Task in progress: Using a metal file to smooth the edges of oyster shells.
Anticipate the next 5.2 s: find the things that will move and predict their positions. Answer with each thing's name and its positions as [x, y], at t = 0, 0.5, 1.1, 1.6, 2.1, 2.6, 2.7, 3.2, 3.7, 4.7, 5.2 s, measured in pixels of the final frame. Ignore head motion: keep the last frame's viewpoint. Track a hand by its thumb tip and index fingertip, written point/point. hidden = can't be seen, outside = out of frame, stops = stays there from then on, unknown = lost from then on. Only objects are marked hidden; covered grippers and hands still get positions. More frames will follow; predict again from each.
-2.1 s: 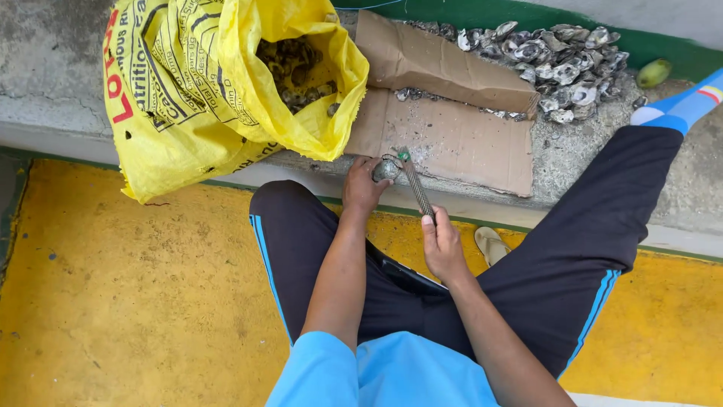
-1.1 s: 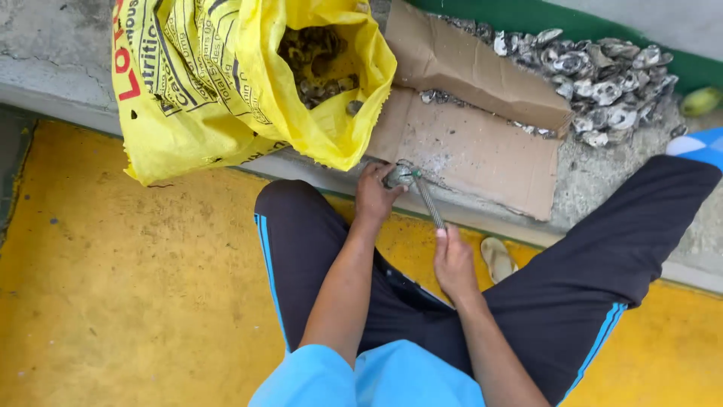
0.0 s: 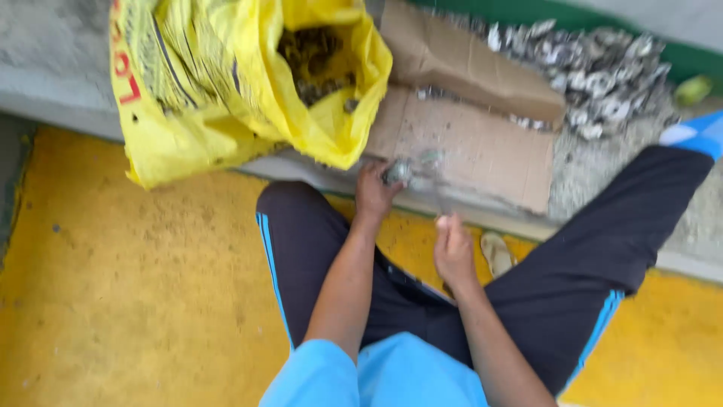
metal file with green tip: [437, 192] [439, 189] [426, 195] [453, 192] [452, 194] [461, 238] [457, 240] [446, 205] [425, 206] [434, 209] [425, 211]
oyster shell: [396, 173] [397, 172] [398, 173] [400, 169] [400, 169] [394, 171] [396, 173] [401, 174] [390, 173] [394, 179] [390, 186]
left hand: [405, 187]/[394, 163] [404, 185]/[391, 162] [407, 184]/[395, 161] [407, 180]/[395, 157] [408, 173]/[395, 161] [390, 169]/[380, 161] [393, 175]/[383, 166] [397, 171]/[391, 174] [378, 172]/[380, 179] [398, 190]/[398, 201] [385, 188]/[378, 196]
right hand: [447, 229]/[446, 224] [449, 223]/[444, 220] [443, 221]/[441, 216] [448, 227]/[445, 228] [461, 222]/[445, 224] [454, 263]/[442, 262] [447, 265]/[436, 263] [448, 234]/[435, 237] [429, 233]/[420, 232] [442, 237]/[429, 233] [441, 237]/[429, 237]

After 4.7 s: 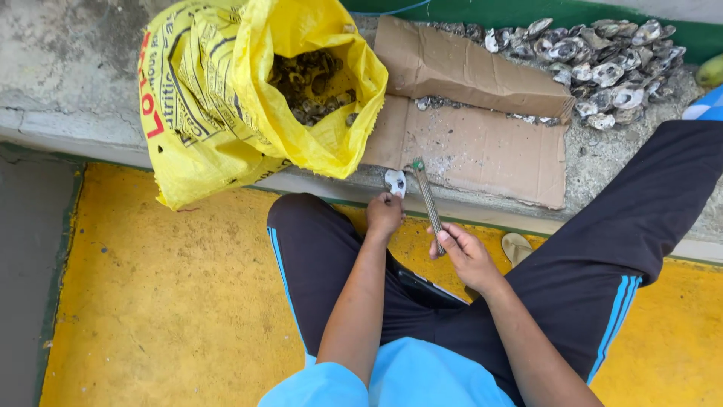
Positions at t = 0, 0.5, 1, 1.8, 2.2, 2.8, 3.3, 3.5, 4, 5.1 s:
metal file with green tip: [430, 207] [422, 210] [421, 210] [419, 206] [432, 205] [417, 211] [424, 204] [430, 208] [438, 202] [452, 207]
left hand: [399, 193]/[401, 204] [387, 192]/[383, 201] [387, 193]/[382, 194] [389, 189]/[383, 198] [392, 195]/[385, 200] [390, 195]/[383, 201] [389, 191]/[381, 194] stops
right hand: [440, 234]/[428, 232] [440, 234]/[429, 235] [438, 232]/[429, 235] [436, 233]/[430, 238] [442, 231]/[432, 235] [438, 233]/[432, 244] [442, 228]/[435, 237] [443, 234]/[437, 237] [444, 236]/[437, 238] [449, 241]/[441, 250]

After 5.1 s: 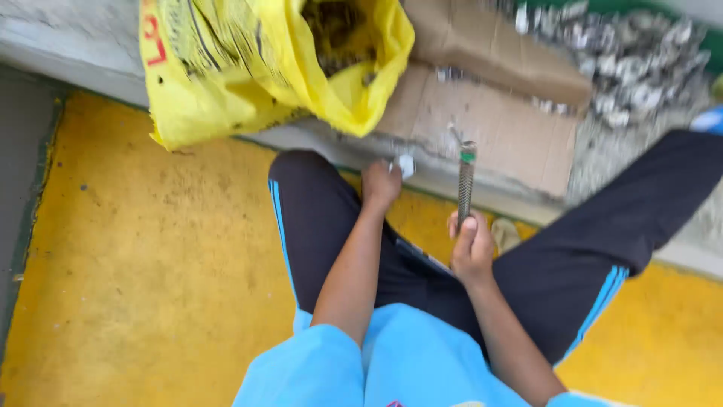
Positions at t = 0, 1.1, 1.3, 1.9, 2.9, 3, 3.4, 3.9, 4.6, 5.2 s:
metal file with green tip: [465, 189] [436, 184] [438, 183] [433, 187] [432, 182] [434, 181] [433, 188] [476, 181] [427, 198] [431, 195]
right hand: [459, 222]/[448, 230] [448, 211]/[445, 225] [451, 209]/[446, 223] [441, 211]/[441, 226] [442, 208]/[446, 220] [442, 210]/[447, 222] [447, 213]/[452, 218] [455, 222]/[451, 227] [443, 221]/[446, 227] [443, 220]/[447, 227]

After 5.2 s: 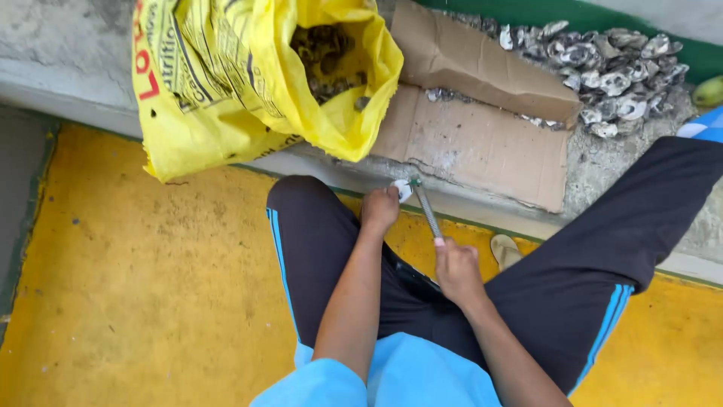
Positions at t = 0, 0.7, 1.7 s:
metal file with green tip: [428, 211] [459, 191] [458, 202]
right hand: [442, 238]/[445, 244] [453, 227]/[451, 236] [453, 243]/[450, 244]

